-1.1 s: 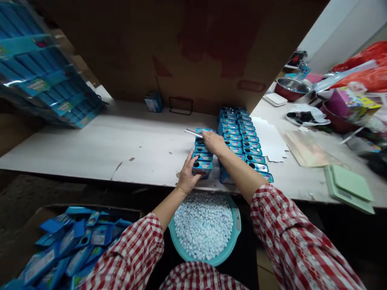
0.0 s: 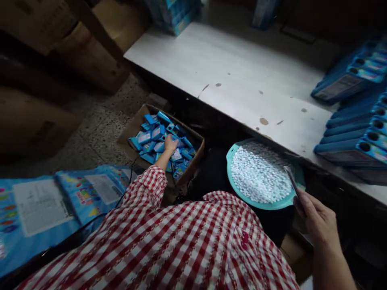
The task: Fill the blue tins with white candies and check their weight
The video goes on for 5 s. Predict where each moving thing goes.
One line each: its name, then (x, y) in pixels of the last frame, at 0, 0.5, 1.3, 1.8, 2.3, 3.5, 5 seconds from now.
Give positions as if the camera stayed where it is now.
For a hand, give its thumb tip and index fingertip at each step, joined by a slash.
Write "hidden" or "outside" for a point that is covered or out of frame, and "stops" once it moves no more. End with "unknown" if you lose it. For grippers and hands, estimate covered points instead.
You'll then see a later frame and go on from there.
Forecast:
narrow metal scoop: hidden hidden (273, 193) (261, 181) (278, 183) (261, 180) (260, 177)
blue candy tin: hidden hidden (246, 164) (252, 164) (257, 162) (249, 161) (248, 161)

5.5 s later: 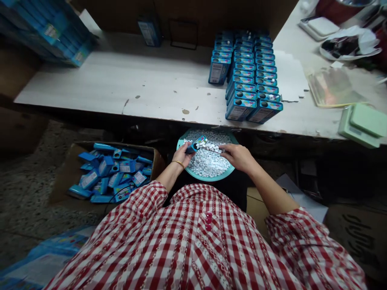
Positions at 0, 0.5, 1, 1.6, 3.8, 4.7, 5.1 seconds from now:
narrow metal scoop: (213, 148) (208, 145) (210, 157) (209, 149) (212, 133) (224, 158) (219, 158)
blue candy tin: (196, 146) (198, 146) (192, 147) (196, 145) (216, 81) stops
blue candy tin: hidden hidden hidden hidden (137, 158) (177, 182) (187, 159)
left hand: (187, 143)/(189, 143) (189, 143)/(191, 143) (185, 145)/(186, 144) (187, 144)/(188, 144) (140, 152)/(137, 152) (173, 191)/(184, 176) (188, 160)/(188, 153)
right hand: (221, 154)/(217, 148) (219, 150)/(218, 150) (212, 160)/(209, 155) (218, 155)/(215, 150) (214, 144)/(215, 137) (233, 165)/(230, 159) (225, 163)/(223, 159)

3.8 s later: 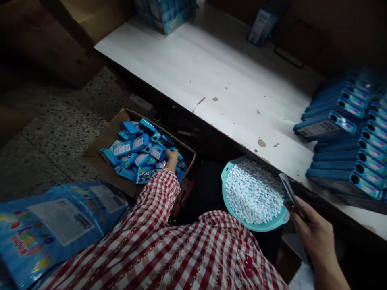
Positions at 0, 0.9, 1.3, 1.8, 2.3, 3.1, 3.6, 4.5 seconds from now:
narrow metal scoop: (289, 191) (272, 211) (264, 206) (257, 205) (281, 209) (288, 215) (256, 203) (287, 214)
blue candy tin: (174, 153) (213, 212) (237, 197) (249, 196) (256, 193) (251, 191) (253, 195) (258, 193)
left hand: (180, 149)/(176, 147) (205, 221)/(221, 208) (241, 202)/(238, 188) (254, 193)/(246, 182) (258, 202)/(258, 188) (254, 195)/(250, 181) (256, 193)/(247, 181) (256, 200)/(259, 188)
right hand: (289, 210)/(289, 197) (281, 227)/(277, 216) (270, 218)/(266, 209) (259, 206)/(258, 197) (290, 225)/(285, 209) (300, 232)/(294, 221) (258, 205)/(257, 196) (308, 231)/(297, 222)

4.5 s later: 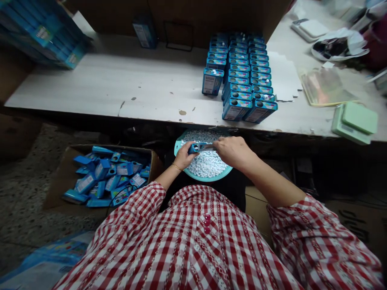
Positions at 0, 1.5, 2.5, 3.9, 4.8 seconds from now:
narrow metal scoop: (207, 147) (205, 148) (212, 158) (229, 139) (220, 154)
blue candy tin: (197, 148) (196, 149) (183, 147) (195, 139) (214, 87)
left hand: (198, 153)/(196, 144) (198, 155)/(198, 145) (184, 150)/(179, 142) (194, 143)/(191, 133) (131, 155)/(125, 153)
right hand: (220, 149)/(219, 149) (215, 151)/(214, 149) (217, 160)/(215, 154) (240, 151)/(237, 141) (223, 162)/(225, 156)

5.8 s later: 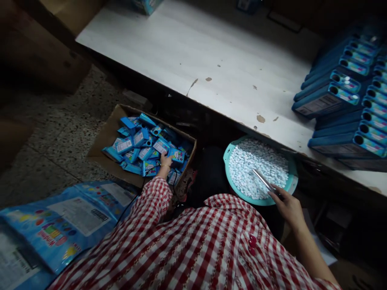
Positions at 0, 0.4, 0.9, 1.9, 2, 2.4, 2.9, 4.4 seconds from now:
narrow metal scoop: (264, 181) (269, 184) (257, 178) (287, 184) (288, 184) (288, 188) (259, 178) (260, 178)
blue candy tin: (175, 155) (210, 183) (213, 188) (257, 170) (258, 170) (247, 164) (256, 168) (253, 168)
left hand: (174, 153)/(172, 149) (202, 177)/(206, 164) (201, 194)/(220, 185) (258, 177)/(262, 167) (258, 177)/(262, 168) (249, 168)/(245, 158) (255, 168)/(249, 160) (253, 168)/(248, 160)
right hand: (270, 192)/(270, 186) (280, 195)/(276, 187) (260, 182)/(257, 175) (301, 195)/(294, 186) (302, 194)/(295, 187) (296, 198)/(294, 193) (261, 181)/(260, 174) (260, 181)/(256, 173)

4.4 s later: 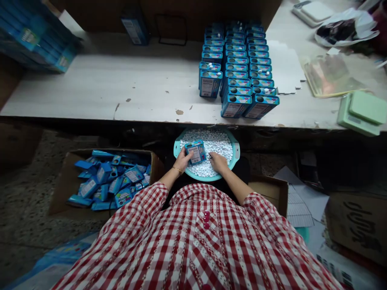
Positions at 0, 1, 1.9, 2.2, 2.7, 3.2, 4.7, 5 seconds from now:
narrow metal scoop: (210, 157) (204, 148) (211, 157) (209, 156) (208, 150) (213, 146) (221, 160) (216, 158)
blue candy tin: (196, 151) (193, 149) (194, 152) (186, 148) (194, 150) (192, 151) (210, 89) (210, 89)
left hand: (193, 151)/(192, 147) (193, 155)/(194, 146) (193, 152)/(191, 148) (184, 151)/(182, 145) (194, 155)/(193, 146) (190, 157)/(189, 147) (154, 167)/(150, 165) (146, 166)/(144, 167)
right hand: (210, 159)/(207, 155) (214, 151)/(213, 149) (214, 160)/(212, 157) (213, 159)/(212, 154) (217, 155)/(215, 151) (225, 153)/(222, 147) (223, 166)/(228, 162) (220, 163)/(223, 158)

